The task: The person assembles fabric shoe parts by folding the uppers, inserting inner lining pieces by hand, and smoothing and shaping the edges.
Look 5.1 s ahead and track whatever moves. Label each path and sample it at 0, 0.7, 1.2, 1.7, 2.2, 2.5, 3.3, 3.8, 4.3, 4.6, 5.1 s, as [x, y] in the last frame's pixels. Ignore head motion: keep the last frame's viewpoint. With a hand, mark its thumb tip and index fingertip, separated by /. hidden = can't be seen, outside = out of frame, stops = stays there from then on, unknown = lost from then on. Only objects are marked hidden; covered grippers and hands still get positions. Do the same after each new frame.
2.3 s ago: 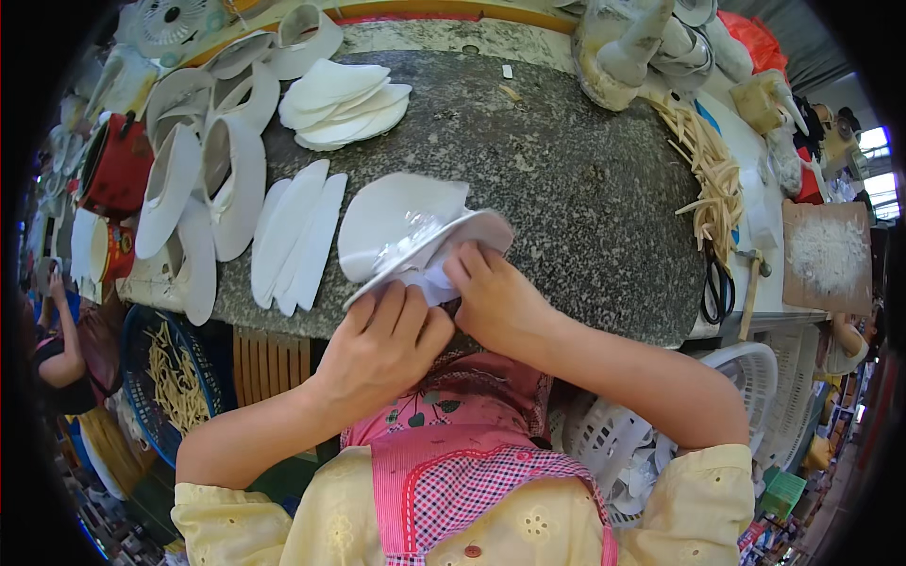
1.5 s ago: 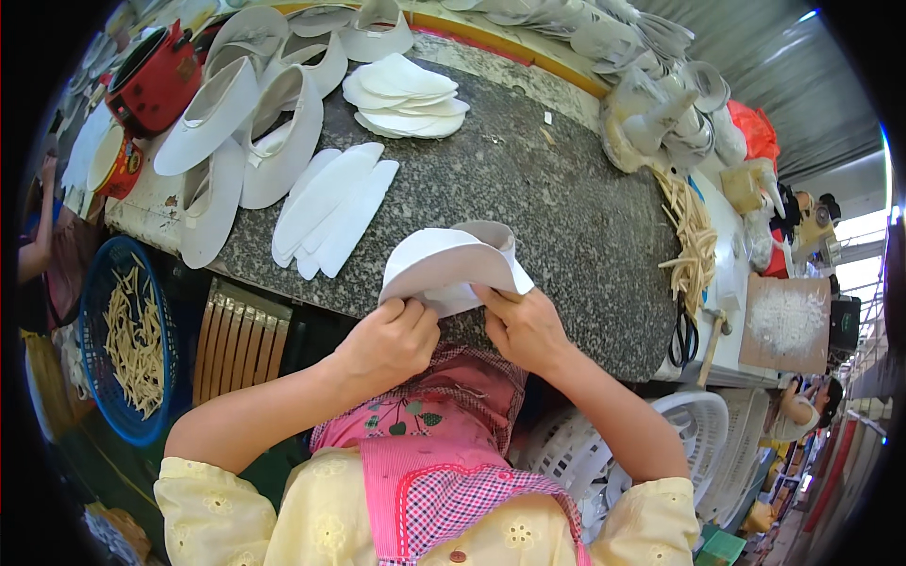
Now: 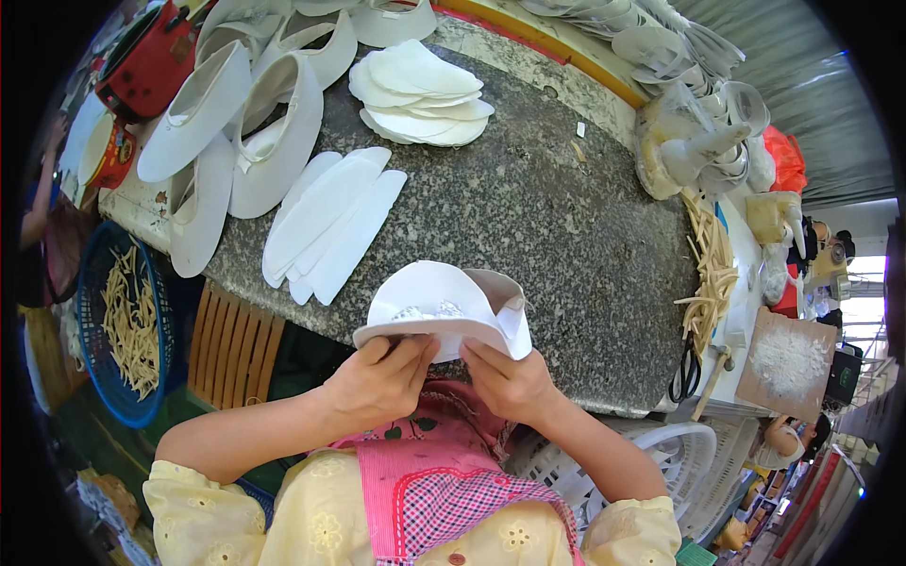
white shoe upper with silver bow: [442, 308] [417, 294] [419, 298] [450, 304] [555, 265] [571, 301] [555, 271] [528, 268] [503, 266] [491, 306] [487, 312]
thin beige strip: hidden hidden hidden hidden hidden hidden hidden [668, 212] [520, 341] [494, 335] [496, 339]
left hand: [405, 379]/[422, 344] [394, 371]/[406, 338] [395, 375]/[407, 343] [415, 378]/[433, 348] [518, 356]/[531, 281] [554, 269]/[551, 271] [505, 257]/[507, 249] [463, 275]/[486, 266] [456, 300]/[475, 286] [445, 339]/[476, 313] [427, 334]/[459, 321]
right hand: [480, 369]/[470, 355] [452, 355]/[435, 319] [447, 363]/[425, 322] [497, 360]/[488, 334] [574, 356]/[555, 289] [603, 339]/[590, 285] [712, 253]/[715, 249] [680, 232]/[676, 228] [554, 351]/[552, 329] [522, 340]/[519, 328] [519, 340]/[514, 326]

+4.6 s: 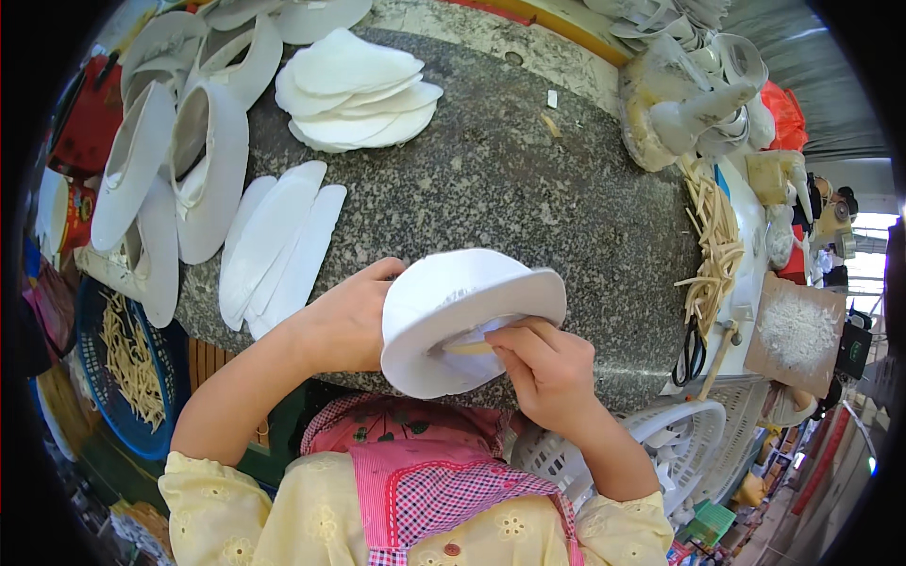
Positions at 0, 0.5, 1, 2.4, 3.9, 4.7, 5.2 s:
white shoe upper with silver bow: [464, 317] [461, 323] [460, 324] [482, 328] [491, 283] [581, 333] [601, 319]
left hand: [418, 358]/[448, 327] [401, 350]/[433, 333] [403, 348]/[438, 339] [407, 371]/[451, 346] [428, 342]/[465, 322] [622, 288]/[591, 279] [644, 236]/[636, 216]
right hand: [502, 351]/[497, 339] [499, 350]/[490, 338] [490, 344]/[488, 328] [478, 343]/[489, 319] [483, 353]/[493, 318] [593, 380]/[573, 295] [625, 366]/[607, 279]

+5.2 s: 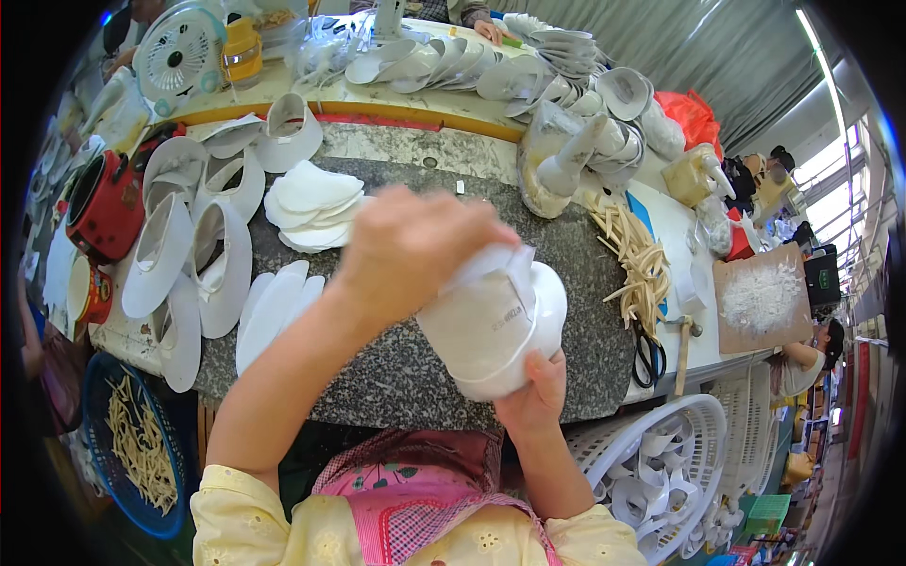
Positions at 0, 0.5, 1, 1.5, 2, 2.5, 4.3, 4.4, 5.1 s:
white shoe upper with silver bow: [495, 323] [498, 323] [481, 319] [505, 320] [486, 339] [458, 344] [455, 343] [452, 342] [449, 347]
left hand: [495, 257]/[483, 247] [494, 383]/[477, 348] [463, 404]/[467, 392] [464, 381]/[460, 358] [436, 391]/[442, 368] [420, 399]/[418, 388] [425, 386]/[421, 377] [425, 389]/[422, 379] [421, 393]/[426, 377]
right hand: [529, 354]/[510, 304] [531, 342]/[513, 305] [524, 372]/[505, 310] [482, 369]/[506, 327] [456, 382]/[477, 343] [453, 380]/[463, 356] [478, 368]/[480, 337] [479, 371]/[481, 339] [467, 386]/[465, 368]

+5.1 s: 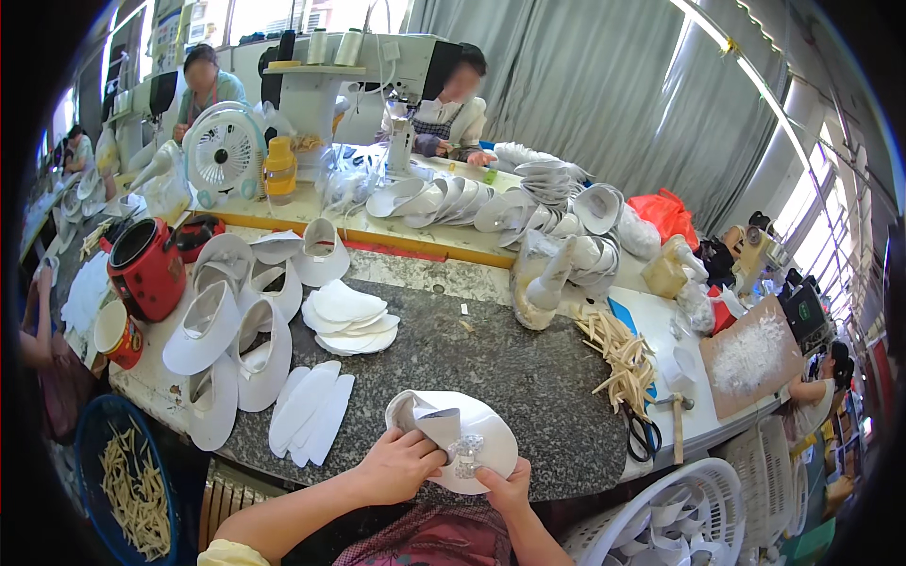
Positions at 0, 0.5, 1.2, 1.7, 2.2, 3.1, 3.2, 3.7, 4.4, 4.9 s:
white shoe upper with silver bow: [460, 439] [461, 431] [449, 425] [446, 425] [447, 422] [478, 428] [479, 427] [473, 440] [469, 426] [452, 421]
left hand: [436, 477]/[441, 463] [440, 470]/[443, 459] [439, 462]/[443, 449] [446, 452]/[446, 432] [434, 438]/[439, 423] [452, 469]/[456, 457] [447, 464]/[452, 453] [446, 471]/[450, 459] [472, 475]/[469, 454] [465, 472]/[461, 447]
right hand: [477, 470]/[475, 456] [471, 472]/[473, 455] [458, 462]/[461, 446] [462, 461]/[470, 443] [461, 463]/[466, 447] [490, 463]/[502, 441] [502, 462]/[512, 440] [507, 447]/[507, 427] [497, 466]/[505, 438] [482, 457]/[486, 456]

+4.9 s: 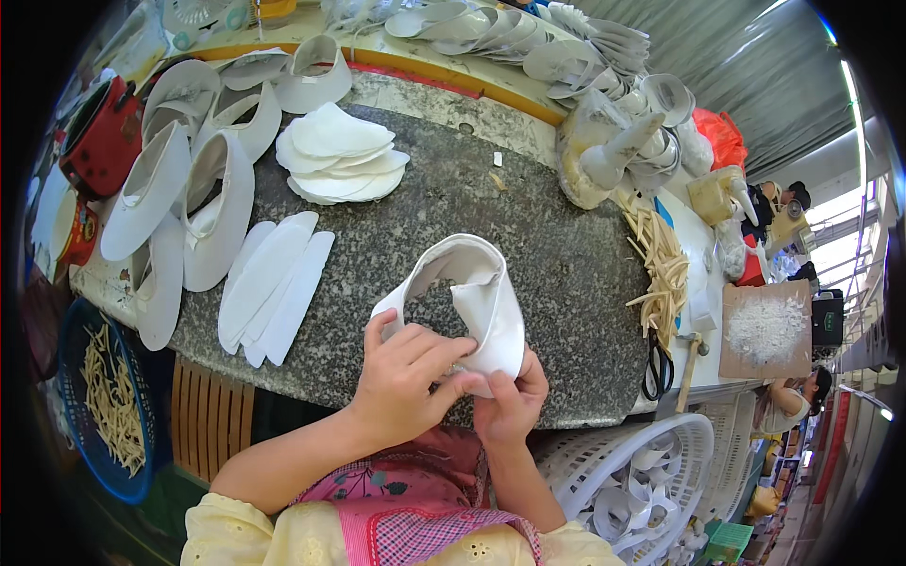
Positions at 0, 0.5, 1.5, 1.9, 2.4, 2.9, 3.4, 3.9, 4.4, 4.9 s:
white shoe upper with silver bow: [464, 311] [489, 338] [497, 365] [477, 345] [485, 356] [487, 353] [497, 354] [497, 347] stops
left hand: [471, 387]/[472, 352] [461, 386]/[466, 377] [453, 409]/[461, 406] [471, 363]/[476, 349] [506, 345]/[504, 347] [483, 324]/[476, 327] [500, 324]/[470, 329] [492, 344]/[468, 314] [487, 381]/[486, 363] [500, 392]/[499, 372]
right hand: [497, 370]/[501, 367] [537, 362]/[512, 329] [587, 400]/[530, 338] [524, 387]/[518, 348] [531, 381]/[523, 343] [532, 387]/[511, 324] [535, 393]/[524, 332] [536, 378]/[524, 319] [539, 371]/[539, 327] [536, 382]/[537, 339]

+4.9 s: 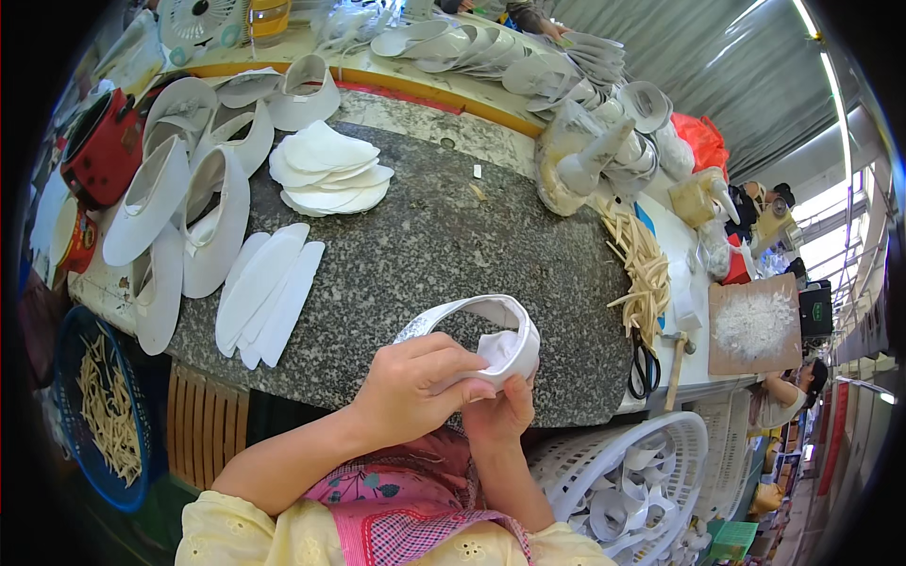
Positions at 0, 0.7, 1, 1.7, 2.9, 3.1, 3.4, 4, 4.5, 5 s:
white shoe upper with silver bow: [481, 344] [410, 298] [398, 296] [424, 326] [455, 301] [458, 293] [453, 294] [448, 295] [442, 306] [439, 294]
left hand: [486, 388]/[484, 369] [351, 342]/[352, 339] [348, 346]/[350, 341] [368, 379]/[391, 355] [434, 369]/[444, 345] [439, 342]/[455, 318] [437, 334]/[443, 331] [428, 318]/[433, 318] [401, 364]/[423, 339] [391, 354]/[421, 316]
right hand: [521, 379]/[520, 339] [493, 349]/[477, 326] [450, 381]/[438, 362] [459, 389]/[451, 359] [462, 384]/[458, 357] [457, 385]/[459, 363] [452, 384]/[452, 367] [448, 382]/[447, 373] [446, 380]/[447, 350] [443, 359]/[446, 333]

